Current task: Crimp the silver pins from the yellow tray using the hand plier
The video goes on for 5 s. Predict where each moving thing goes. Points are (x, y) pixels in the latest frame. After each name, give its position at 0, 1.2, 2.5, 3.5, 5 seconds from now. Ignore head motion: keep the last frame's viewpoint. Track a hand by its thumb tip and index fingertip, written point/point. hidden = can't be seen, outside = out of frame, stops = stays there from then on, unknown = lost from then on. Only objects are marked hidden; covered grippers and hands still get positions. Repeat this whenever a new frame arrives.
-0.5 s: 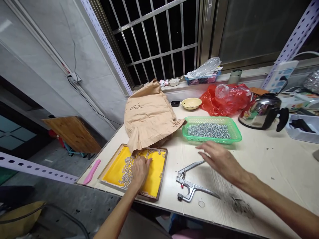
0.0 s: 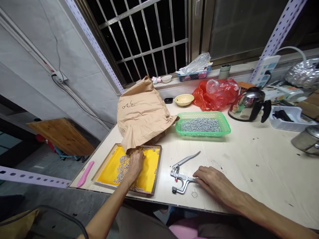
silver hand plier: (185, 177) (185, 174) (187, 174) (183, 170) (181, 184)
left hand: (143, 156)/(144, 158) (181, 180)/(175, 186) (185, 180)/(184, 178) (198, 175)/(196, 176) (138, 174)/(140, 172)
right hand: (197, 177)/(195, 181) (203, 180)/(200, 183) (198, 179)/(191, 169) (199, 174)/(202, 176) (176, 149)/(174, 151)

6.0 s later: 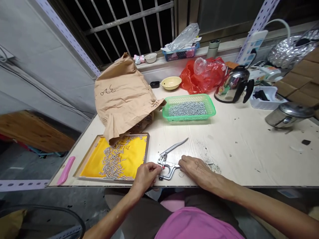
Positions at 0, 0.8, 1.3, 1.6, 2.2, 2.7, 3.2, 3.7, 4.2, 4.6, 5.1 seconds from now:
silver hand plier: (171, 164) (172, 164) (172, 164) (172, 164) (173, 160) (172, 158) (171, 159) (171, 167) (169, 168) (165, 171) (168, 168)
left hand: (162, 167)/(161, 171) (168, 170)/(163, 175) (168, 170)/(162, 176) (167, 170)/(161, 177) (179, 166)/(185, 152) (184, 165)/(183, 162) (184, 168)/(186, 157) (196, 187)/(197, 174) (196, 215)/(197, 203) (119, 163)/(122, 160) (128, 162)/(130, 164)
right hand: (185, 168)/(184, 172) (183, 169)/(182, 171) (184, 171)/(178, 143) (183, 168)/(179, 149) (186, 169)/(180, 149) (188, 167)/(190, 163) (189, 168)/(188, 156) (185, 145)/(186, 145) (157, 176)/(159, 176) (170, 115)/(169, 116) (184, 175)/(185, 175)

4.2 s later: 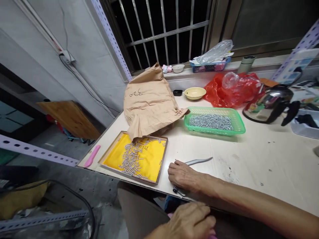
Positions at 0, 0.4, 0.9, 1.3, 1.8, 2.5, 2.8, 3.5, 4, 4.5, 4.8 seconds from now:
silver hand plier: (186, 177) (186, 178) (187, 176) (190, 178) (190, 176) (190, 177) (191, 176) (194, 173) (188, 168) (189, 168) (188, 171)
small silver pin: hidden hidden hidden (179, 175) (179, 181) (179, 183) (178, 183) hidden hidden hidden hidden
left hand: (215, 236)/(217, 223) (139, 159)/(141, 157) (147, 160)/(147, 163) (181, 174)/(177, 177) (182, 179)/(177, 181) (183, 182)/(176, 187) (182, 180)/(175, 186) (197, 183)/(204, 164) (206, 177)/(204, 175) (205, 182)/(210, 173) (211, 192)/(216, 187)
right hand: (172, 181)/(175, 182) (198, 123)/(195, 124) (203, 189)/(203, 188) (204, 189)/(205, 190) (206, 187)/(205, 190) (204, 194)/(199, 159) (204, 188)/(200, 167) (215, 193)/(210, 168) (209, 177)/(210, 177) (212, 176)/(211, 165) (209, 154)/(209, 154)

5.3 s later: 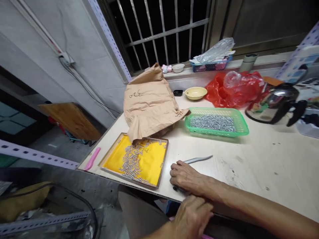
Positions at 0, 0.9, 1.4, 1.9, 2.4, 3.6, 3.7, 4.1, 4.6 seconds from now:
left hand: (210, 214)/(215, 211) (141, 154)/(141, 157) (152, 157)/(152, 158) (182, 173)/(178, 179) (179, 179)/(176, 184) (193, 181)/(196, 168) (197, 180)/(202, 167) (201, 185)/(206, 172) (205, 181)/(201, 180)
right hand: (173, 183)/(177, 185) (206, 156)/(202, 152) (207, 186)/(203, 184) (205, 185)/(202, 185) (207, 186)/(205, 188) (199, 185)/(195, 163) (200, 186)/(197, 162) (208, 187)/(207, 173) (204, 180)/(210, 182)

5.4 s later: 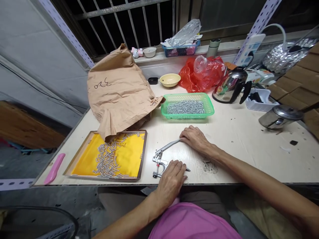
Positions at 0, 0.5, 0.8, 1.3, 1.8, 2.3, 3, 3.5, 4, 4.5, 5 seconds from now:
silver hand plier: (166, 163) (165, 164) (163, 165) (164, 162) (169, 163) (169, 165) (170, 164) stops
small silver pin: hidden hidden hidden hidden hidden hidden hidden (160, 165) (164, 170) (165, 173) (165, 174)
left hand: (186, 177)/(188, 167) (192, 196)/(190, 187) (131, 165)/(136, 160) (117, 148)/(120, 145) (117, 145)/(121, 145) (118, 145)/(119, 149) (122, 147)/(124, 148) (164, 164)/(160, 166) (167, 168)/(162, 172) (171, 174)/(164, 177) (171, 175)/(165, 177)
right hand: (181, 139)/(182, 140) (154, 172)/(157, 171) (153, 172)/(152, 174) (156, 172)/(155, 172) (156, 173)/(157, 175) (181, 109)/(178, 109) (185, 160)/(181, 159) (188, 166)/(184, 165) (189, 165)/(186, 165) (189, 169)/(185, 164) (186, 171)/(177, 144)

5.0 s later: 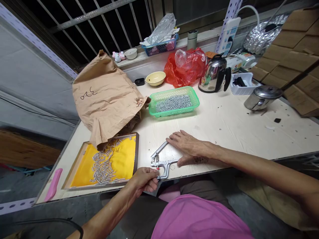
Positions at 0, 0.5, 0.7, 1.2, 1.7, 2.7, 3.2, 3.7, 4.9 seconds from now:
silver hand plier: (164, 161) (164, 161) (163, 160) (163, 156) (160, 152) (160, 159) (158, 162) (158, 162) (162, 159)
left hand: (164, 172)/(159, 176) (161, 172)/(157, 179) (166, 167)/(164, 159) (176, 162)/(178, 148) (175, 150)/(172, 152) (185, 192)/(186, 185) (130, 143)/(132, 147) (133, 145)/(133, 147) (151, 161)/(150, 165)
right hand: (178, 166)/(168, 142) (179, 163)/(177, 151) (178, 163)/(177, 153) (183, 163)/(181, 152) (173, 149)/(177, 151) (153, 173)/(156, 173) (144, 137)/(139, 137) (172, 137)/(167, 134) (177, 161)/(177, 163)

